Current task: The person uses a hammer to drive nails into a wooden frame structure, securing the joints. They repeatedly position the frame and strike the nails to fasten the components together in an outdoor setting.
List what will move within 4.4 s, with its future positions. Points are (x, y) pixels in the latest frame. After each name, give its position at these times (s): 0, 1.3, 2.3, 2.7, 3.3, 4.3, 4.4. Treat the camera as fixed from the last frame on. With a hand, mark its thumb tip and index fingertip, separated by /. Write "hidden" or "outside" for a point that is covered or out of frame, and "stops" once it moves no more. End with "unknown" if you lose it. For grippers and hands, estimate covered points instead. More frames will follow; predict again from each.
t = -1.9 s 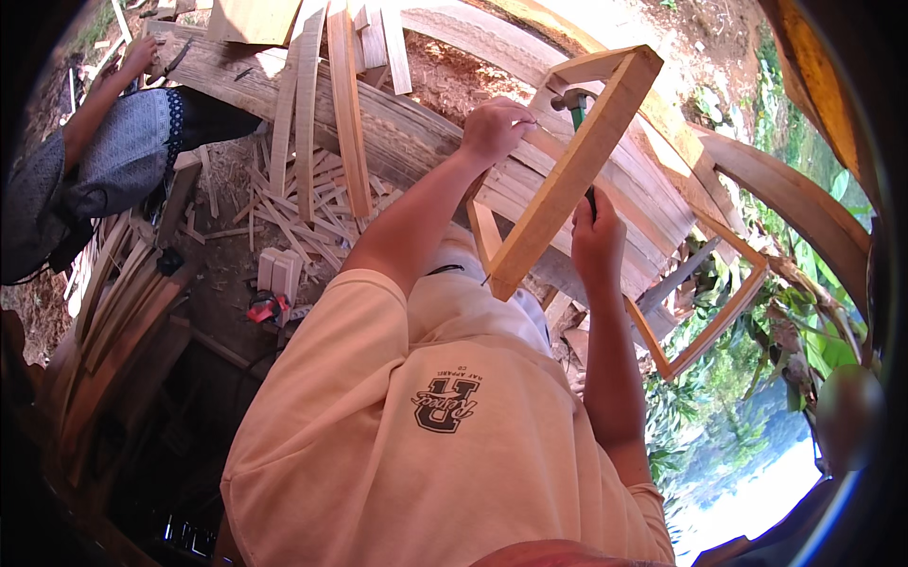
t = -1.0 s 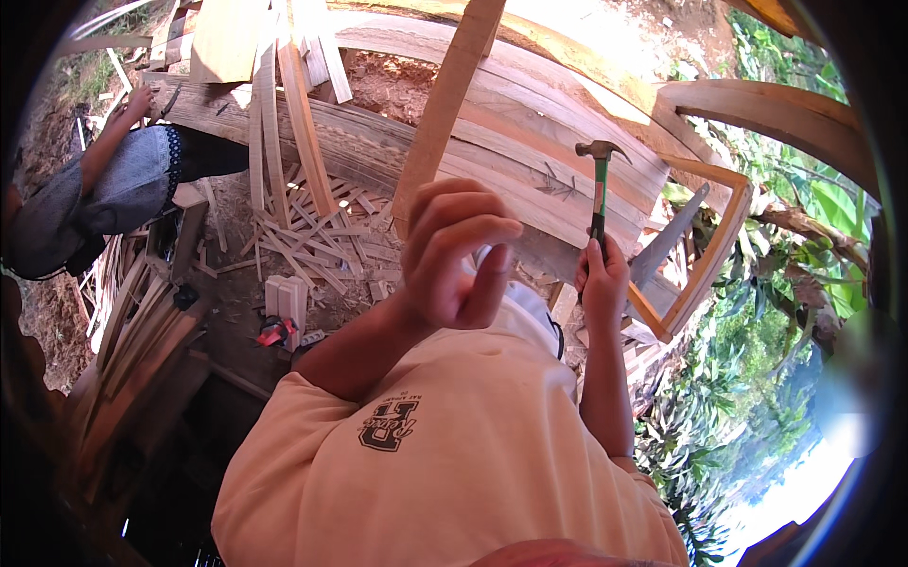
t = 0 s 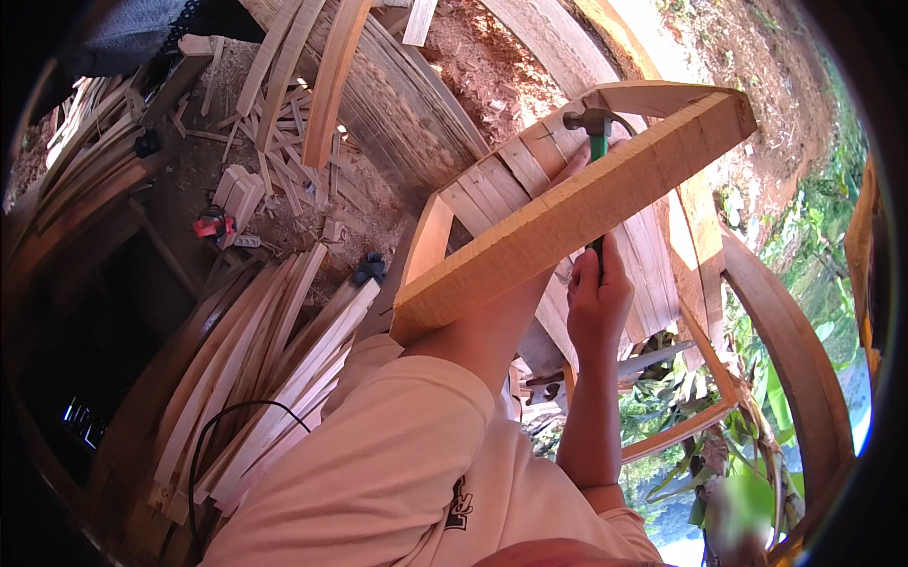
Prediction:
claw hammer with green and black handle: (597, 153) (576, 178) (633, 249) (568, 281) (476, 338) (474, 320) (476, 321)
left hand: (617, 198)/(635, 163) (617, 193)/(630, 163) (612, 167)/(632, 150) (435, 292)/(424, 294) (422, 176)/(423, 176) (421, 173)/(425, 170) (423, 173)/(427, 169)
right hand: (590, 251)/(594, 223) (578, 260)/(569, 251) (616, 269)/(622, 246) (540, 301)/(552, 292) (461, 364)/(471, 363) (457, 344)/(467, 344) (458, 345)/(467, 344)

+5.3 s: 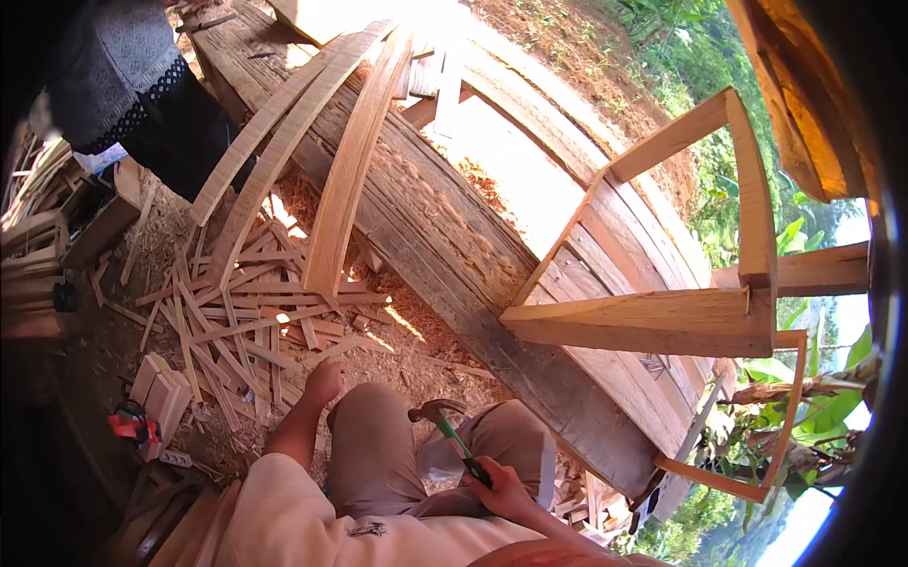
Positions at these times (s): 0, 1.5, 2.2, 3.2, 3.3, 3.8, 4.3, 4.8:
claw hammer with green and black handle: (455, 439) (687, 224) (665, 231) (675, 208) (671, 200) (660, 216) (657, 219) (646, 226)
left hand: (339, 376)/(341, 372) (601, 207)/(600, 201) (592, 198)/(590, 193) (589, 210)/(588, 209) (591, 211)/(590, 210) (587, 216)/(587, 218) stops
right hand: (466, 480)/(472, 468) (694, 282)/(689, 261) (677, 294)/(671, 274) (698, 267)/(689, 234) (698, 255)/(688, 225) (686, 275)/(679, 242) (683, 278)/(680, 239) (680, 278)/(675, 241)

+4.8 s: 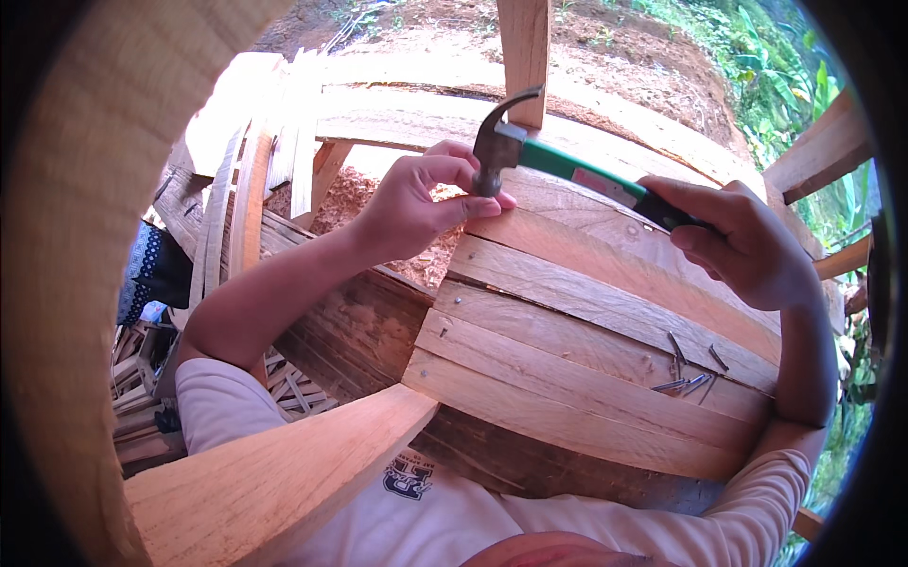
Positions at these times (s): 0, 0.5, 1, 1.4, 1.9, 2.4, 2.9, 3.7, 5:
claw hammer with green and black handle: (585, 176) (596, 118) (583, 179) (588, 156) (583, 176) (602, 114) (586, 174) (618, 131) (587, 170)
left hand: (493, 214)/(499, 208) (495, 215)/(499, 208) (497, 213)/(500, 209) (494, 215)/(494, 212) (495, 214)/(495, 212) (493, 214)/(495, 212) (492, 214)/(491, 215) (461, 215)/(449, 213) (633, 379)/(669, 261)
right hand: (681, 228)/(647, 170) (685, 225)/(655, 169) (677, 232)/(647, 178) (682, 221)/(652, 169) (676, 221)/(650, 174) (681, 204)/(649, 165) (670, 227)/(639, 181) (700, 190)/(681, 181) (667, 215)/(673, 230)

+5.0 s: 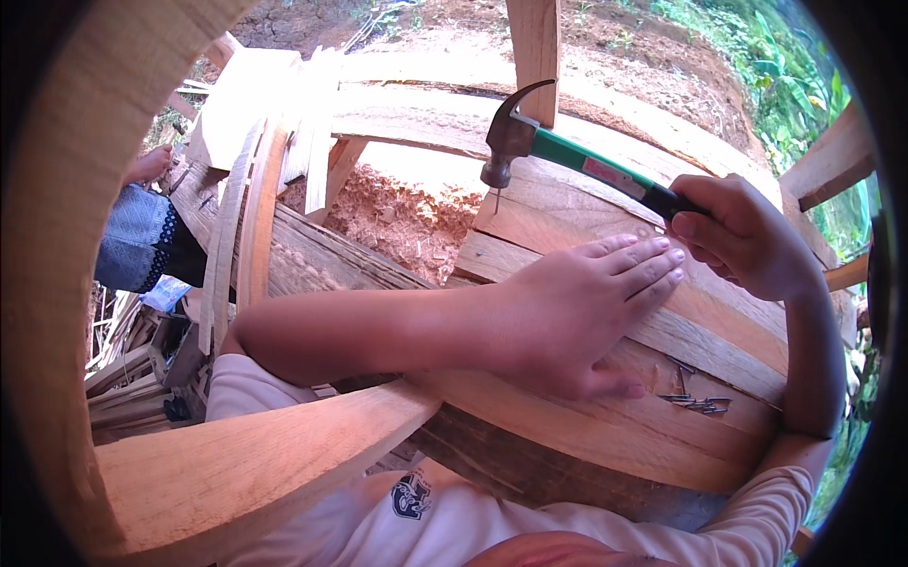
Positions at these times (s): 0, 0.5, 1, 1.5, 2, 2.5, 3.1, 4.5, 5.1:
claw hammer with green and black handle: (596, 167) (633, 75) (617, 104) (588, 174) (654, 63) (589, 155) (610, 116) (606, 127) (589, 173)
right hand: (677, 214)/(684, 231) (695, 189)/(701, 201) (686, 201)/(695, 214) (667, 221)/(682, 230) (695, 173)/(704, 200) (681, 203)/(689, 203) (685, 193)/(693, 208) (681, 197)/(695, 210) (668, 225)/(683, 224)

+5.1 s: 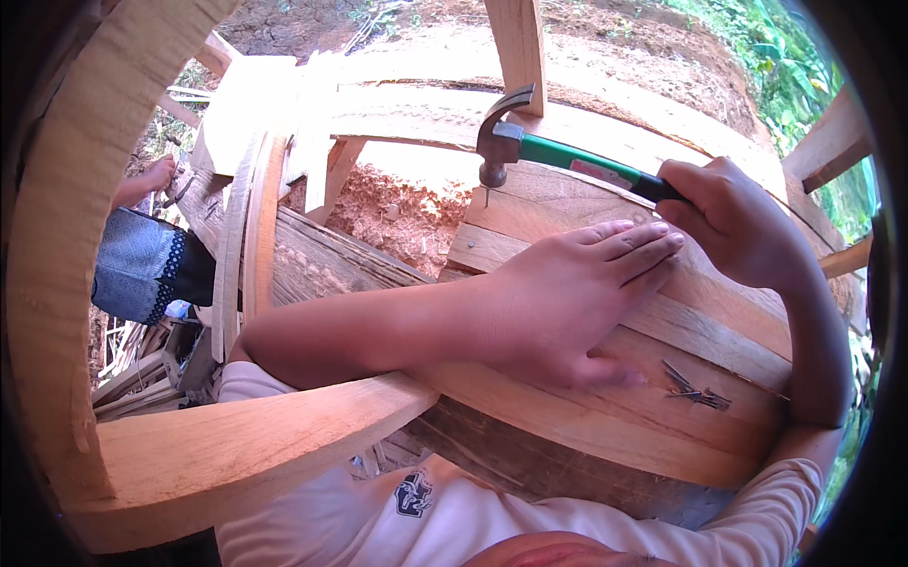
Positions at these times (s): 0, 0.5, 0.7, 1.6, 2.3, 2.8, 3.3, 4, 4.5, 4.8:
claw hammer with green and black handle: (582, 163) (622, 65) (581, 174) (762, 113) (796, 304) (773, 324) (765, 346) (599, 212) (610, 183) (592, 212)
left hand: (636, 368)/(672, 247) (630, 371)/(671, 249) (636, 367)/(668, 250) (628, 361)/(675, 254) (168, 91)/(196, 66) (724, 191)/(713, 158) (719, 230)/(689, 199) (674, 248)/(657, 181) stops
right hand: (665, 213)/(681, 211) (678, 171)/(687, 185) (663, 220)/(682, 218) (818, 160)/(821, 175) (791, 382)/(791, 364) (758, 408)/(776, 371) (750, 415)/(768, 381) (678, 329)/(676, 304) (655, 302)/(662, 295) (663, 304)/(666, 292)

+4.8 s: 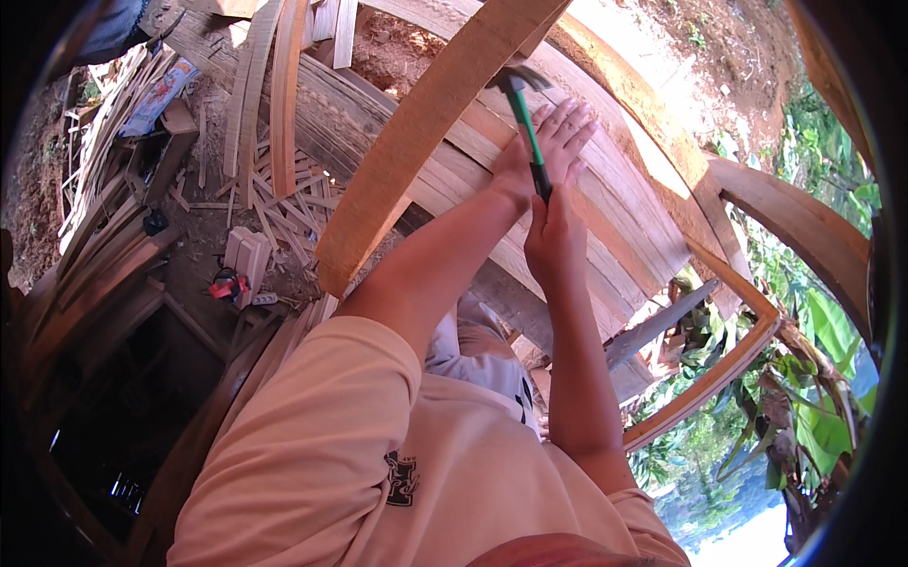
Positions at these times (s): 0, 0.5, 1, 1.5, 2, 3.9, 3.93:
claw hammer with green and black handle: (528, 130) (540, 123) (533, 121) (539, 111) (545, 111) (527, 99) (535, 98)
right hand: (545, 196)/(552, 190) (541, 193)/(549, 191) (538, 190)/(547, 188) (545, 184)/(554, 180) (549, 184)/(561, 178) (550, 163)/(564, 166) (550, 166)/(564, 169)

